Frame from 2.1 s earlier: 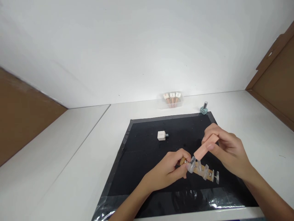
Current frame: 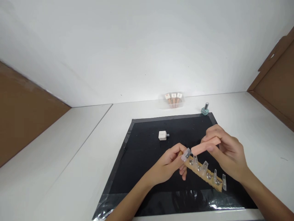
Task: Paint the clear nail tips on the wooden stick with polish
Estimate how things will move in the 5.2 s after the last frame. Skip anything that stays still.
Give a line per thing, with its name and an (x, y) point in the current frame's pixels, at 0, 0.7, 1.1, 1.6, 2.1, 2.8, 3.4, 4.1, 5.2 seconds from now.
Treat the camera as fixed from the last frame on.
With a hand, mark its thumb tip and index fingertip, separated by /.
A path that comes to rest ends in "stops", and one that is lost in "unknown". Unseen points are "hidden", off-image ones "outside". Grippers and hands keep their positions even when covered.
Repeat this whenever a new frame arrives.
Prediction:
wooden stick with clear nail tips: (203, 173) (202, 170) (204, 175) (198, 157) (196, 153) (196, 153) (199, 159) (200, 163) (200, 165)
pink-handled nail polish brush: (204, 146) (208, 147) (207, 144) (200, 142) (198, 144) (197, 146) (214, 135) (211, 142) (213, 143)
left hand: (188, 154)/(185, 160) (188, 152)/(185, 159) (188, 153)/(185, 160) (186, 144)/(183, 151) (184, 142)/(181, 149) (184, 141)/(180, 148) (187, 149)/(186, 154) (190, 151)/(188, 158) (191, 161)/(190, 164)
right hand: (208, 143)/(205, 144) (207, 144)/(203, 145) (212, 143)/(206, 142) (202, 138)/(199, 142) (198, 142)/(198, 147) (201, 147)/(193, 151) (216, 132)/(214, 130) (211, 144)/(207, 146) (210, 136)/(209, 143)

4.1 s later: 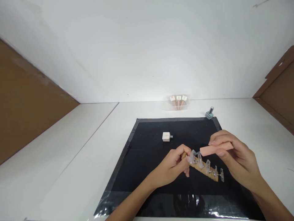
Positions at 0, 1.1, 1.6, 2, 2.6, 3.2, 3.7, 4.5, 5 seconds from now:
wooden stick with clear nail tips: (202, 167) (202, 170) (201, 167) (202, 169) (202, 170) (202, 172) (203, 174) (205, 178) (207, 180)
pink-handled nail polish brush: (215, 149) (216, 150) (213, 148) (214, 156) (214, 154) (216, 147) (209, 163) (210, 157) (214, 150)
left hand: (193, 155)/(190, 161) (194, 165)/(192, 168) (193, 166)/(192, 168) (194, 167)/(193, 170) (193, 168)/(193, 170) (194, 167)/(191, 169) (194, 165)/(191, 169) (191, 163)/(188, 168) (191, 162)/(187, 167)
right hand: (214, 150)/(210, 152) (214, 142)/(212, 149) (210, 146)/(210, 155) (210, 148)/(211, 157) (211, 147)/(211, 155) (215, 145)/(212, 152) (211, 155)/(208, 160) (213, 154)/(208, 156) (212, 151)/(209, 153)

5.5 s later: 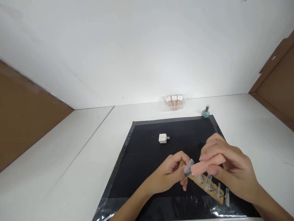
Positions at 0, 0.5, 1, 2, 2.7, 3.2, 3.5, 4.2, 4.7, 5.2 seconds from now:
wooden stick with clear nail tips: (204, 183) (204, 188) (203, 193) (201, 160) (198, 163) stops
pink-handled nail polish brush: (206, 165) (210, 158) (209, 152) (222, 127) (210, 131) (209, 131) (211, 152) (206, 160) (207, 160) (208, 150)
white square nail polish bottle: (163, 138) (163, 138) (163, 138) (163, 138) (163, 138) (164, 137) (163, 145) (169, 151) stops
left hand: (189, 166)/(186, 171) (187, 166)/(183, 171) (185, 165)/(183, 170) (194, 158)/(191, 153) (161, 144)/(161, 133) (166, 141)/(166, 134) (161, 149)/(167, 133) (165, 154)/(175, 136) (166, 154)/(175, 136) (168, 153)/(172, 139)
right hand: (205, 160)/(203, 162) (206, 157)/(205, 158) (208, 151)/(206, 153) (226, 121)/(222, 126) (212, 126)/(209, 128) (210, 128)/(206, 128) (212, 154)/(209, 153) (208, 161)/(201, 163) (209, 160)/(204, 159) (211, 147)/(205, 146)

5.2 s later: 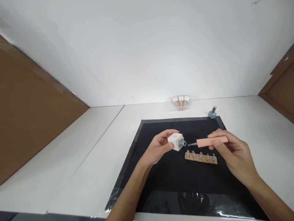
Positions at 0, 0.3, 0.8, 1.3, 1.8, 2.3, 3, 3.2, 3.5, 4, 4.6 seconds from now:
wooden stick with clear nail tips: (201, 158) (201, 158) (201, 158) (201, 158) (201, 158) (206, 153) (195, 153) (189, 156) (187, 168) (188, 175) (187, 174)
pink-handled nail polish brush: (209, 142) (207, 143) (213, 138) (217, 128) (223, 125) (217, 123) (198, 137) (196, 138) (206, 138) (206, 152) (212, 149)
left hand: (175, 144)/(178, 133) (176, 146)/(180, 134) (178, 144)/(179, 134) (178, 146)/(180, 136) (187, 166)/(188, 155) (190, 158)/(187, 152) (188, 152)/(184, 147) (180, 146)/(180, 147) (182, 150)/(179, 154) (185, 158)/(183, 160) (185, 159)/(183, 161)
right hand: (212, 139)/(207, 140) (208, 142)/(204, 142) (217, 134)/(210, 136) (227, 123)/(219, 124) (233, 120)/(225, 123) (220, 119)/(217, 121) (205, 133)/(200, 135) (204, 133)/(200, 135) (214, 128)/(209, 136) (207, 145)/(204, 152) (214, 144)/(208, 147)

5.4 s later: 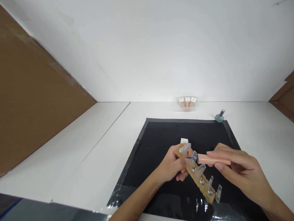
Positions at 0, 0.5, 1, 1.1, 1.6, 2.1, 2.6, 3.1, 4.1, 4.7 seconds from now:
pink-handled nail polish brush: (210, 160) (209, 159) (209, 159) (209, 159) (230, 155) (223, 157) (221, 166) (222, 166) (222, 154) (224, 154)
left hand: (193, 161)/(189, 159) (193, 159)/(189, 158) (193, 160)/(188, 158) (193, 160)/(188, 158) (199, 169)/(190, 164) (196, 175)/(194, 170) stops
right hand: (214, 161)/(204, 154) (216, 163)/(201, 160) (217, 163)/(201, 164) (217, 163)/(202, 165) (230, 156)/(227, 159) (218, 159)/(218, 169) (211, 162)/(218, 171) (211, 161)/(218, 174) (211, 156)/(217, 168) (213, 154)/(218, 166)

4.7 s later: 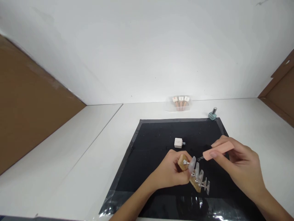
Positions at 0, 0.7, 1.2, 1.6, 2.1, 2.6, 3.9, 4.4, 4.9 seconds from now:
pink-handled nail polish brush: (216, 152) (215, 163) (218, 161) (213, 153) (212, 158) (214, 158) (218, 159) stops
left hand: (190, 174)/(189, 172) (194, 168)/(189, 165) (197, 178)/(189, 169) (191, 177)/(189, 173) (192, 178)/(190, 175) (192, 179)/(190, 177) (190, 177)/(189, 174) stops

